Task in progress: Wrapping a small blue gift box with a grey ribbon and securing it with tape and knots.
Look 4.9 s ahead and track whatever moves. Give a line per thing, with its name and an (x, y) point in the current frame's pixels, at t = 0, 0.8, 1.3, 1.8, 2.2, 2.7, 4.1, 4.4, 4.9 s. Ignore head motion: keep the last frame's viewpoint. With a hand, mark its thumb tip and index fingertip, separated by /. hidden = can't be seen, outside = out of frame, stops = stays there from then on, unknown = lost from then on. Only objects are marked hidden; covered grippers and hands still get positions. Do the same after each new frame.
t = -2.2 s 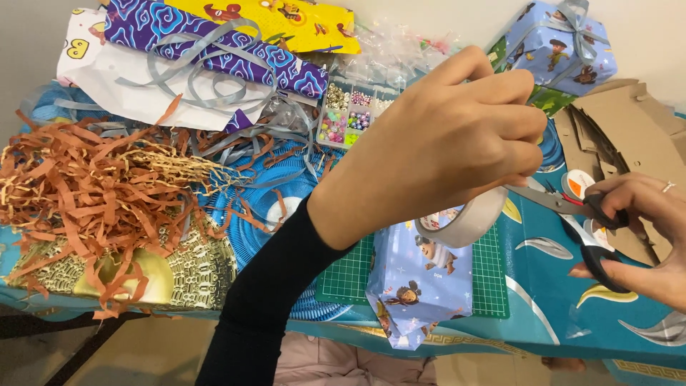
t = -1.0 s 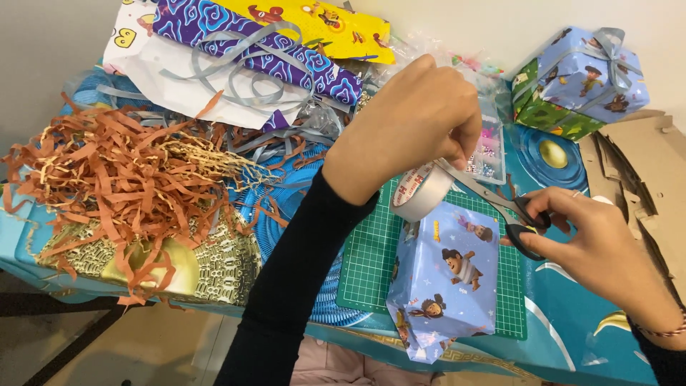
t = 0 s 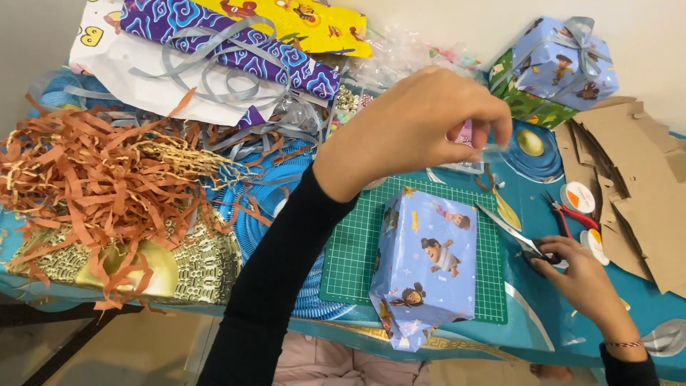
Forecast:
small box wrapped in blue cartoon paper: (427, 263) (427, 263) (450, 265) (432, 254) stops
small strip of clear tape: (492, 155) (510, 253) (512, 292) hidden hidden hidden hidden hidden hidden
left hand: (480, 159)/(505, 143) (509, 261)/(603, 222) (459, 294)/(475, 263) (410, 306)/(434, 283) (411, 305)/(432, 283) (419, 314)/(433, 282) (419, 330)/(438, 288) (418, 307)/(436, 287) (424, 316)/(432, 312)
right hand: (535, 261)/(538, 255) (524, 258)/(520, 254) (505, 322)/(529, 293) (431, 314)/(456, 301) (431, 309)/(449, 307) (418, 314)/(447, 298) (443, 318)/(480, 323) stops

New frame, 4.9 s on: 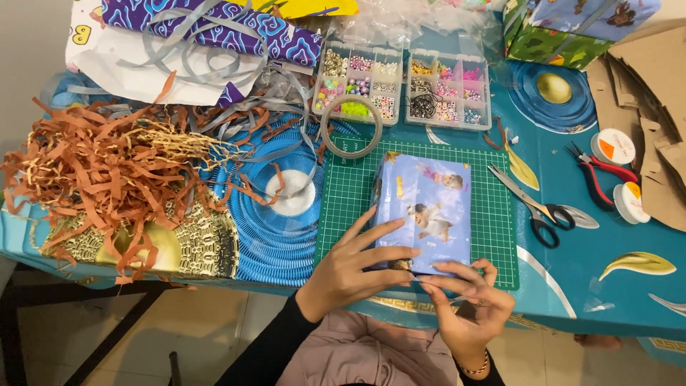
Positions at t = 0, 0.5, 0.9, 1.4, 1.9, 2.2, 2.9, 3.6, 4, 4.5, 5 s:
small strip of clear tape: hidden hidden hidden (456, 309) (459, 315) (462, 309) (426, 279) (425, 281) hidden hidden hidden
left hand: (410, 280)/(415, 275) (410, 280)/(412, 271) (410, 281)/(415, 266) (413, 280)/(415, 266) (410, 270)/(416, 258) (409, 271)/(416, 262) (408, 273)/(415, 265) stops
right hand: (430, 284)/(465, 289) (434, 291)/(462, 297) (428, 285)/(449, 292) (437, 279)/(465, 309) (430, 270)/(474, 314) (438, 284)/(481, 300) (426, 316)/(429, 281) (427, 314)/(428, 284) (425, 308)/(426, 277) stops

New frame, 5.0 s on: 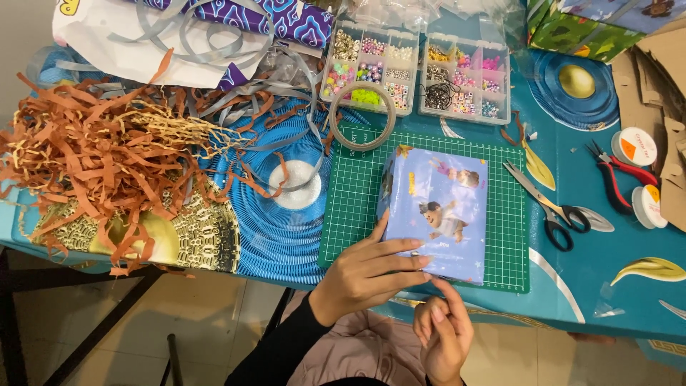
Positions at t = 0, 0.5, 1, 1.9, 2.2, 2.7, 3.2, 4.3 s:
left hand: (419, 280)/(428, 273) (419, 277)/(430, 271) (419, 277)/(429, 272) (419, 278)/(425, 273) (420, 277)/(425, 273) (419, 274)/(418, 258) stops
right hand: (436, 309)/(435, 277) (437, 306)/(436, 277) (447, 313)/(437, 294) (456, 288)/(452, 275) (447, 286)/(443, 274) (440, 290)/(435, 274) (434, 279)/(451, 267) (435, 275)/(449, 261)

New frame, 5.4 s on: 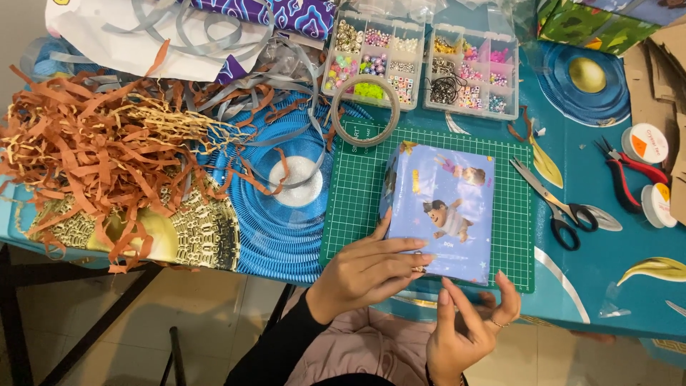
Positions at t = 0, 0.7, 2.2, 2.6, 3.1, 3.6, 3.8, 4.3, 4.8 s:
right hand: (445, 288)/(447, 280) (440, 286)/(443, 285) (443, 277)/(443, 283) (448, 280)/(451, 281) (438, 274)/(442, 278) stops

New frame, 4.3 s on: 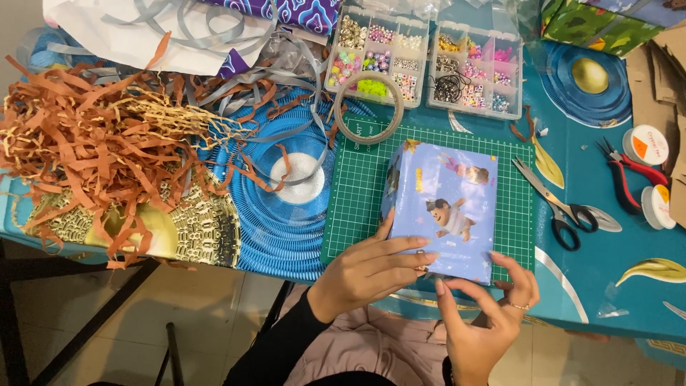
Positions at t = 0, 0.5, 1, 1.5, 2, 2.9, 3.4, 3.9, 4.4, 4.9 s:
small box wrapped in blue cartoon paper: (443, 210) (442, 210) (442, 209) (443, 211) (442, 210) (442, 209) (442, 212) (439, 216) (434, 224) (438, 227)
left hand: (419, 280)/(420, 274) (418, 280)/(420, 273) (418, 278)/(421, 271) (420, 277)/(422, 270) (420, 279)/(425, 267) (421, 273)/(427, 260) (423, 274)/(428, 262) (422, 297)/(421, 269) (370, 216)/(373, 172) (363, 240)/(360, 190)
right hand: (441, 276)/(443, 285) (442, 271)/(443, 282) (436, 274)/(444, 293) (444, 272)/(449, 293) (437, 270)/(447, 290) (434, 269)/(449, 295) (453, 274)/(460, 302) (517, 271)/(496, 294) (504, 236)/(491, 198) (524, 264)/(497, 223)

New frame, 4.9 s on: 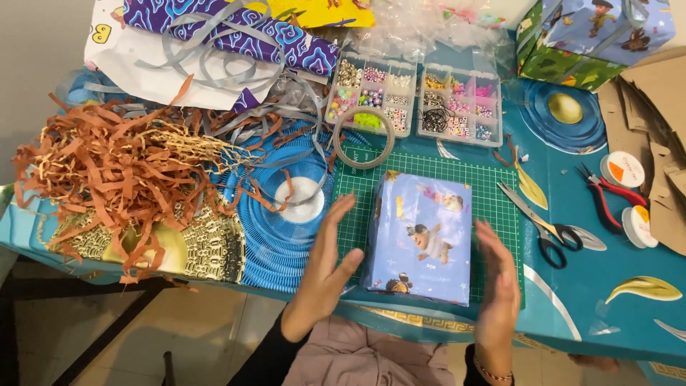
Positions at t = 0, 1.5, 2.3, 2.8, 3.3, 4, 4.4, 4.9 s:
small box wrapped in blue cartoon paper: (421, 238) (421, 238) (421, 238) (421, 238) (458, 254) (429, 245) (431, 247) (423, 250)
left hand: (356, 249)/(354, 207) (367, 283)/(354, 287) (382, 290)/(368, 296) (369, 261)/(363, 267) (377, 265)/(388, 243) (373, 234)/(375, 191) (380, 219)/(380, 182) (363, 184)/(391, 180)
right hand: (504, 272)/(481, 237) (442, 302)/(452, 298) (459, 306)/(469, 320) (506, 277)/(483, 275) (473, 302)/(491, 264) (494, 253)/(478, 211) (483, 243)/(477, 206) (460, 249)/(474, 209)

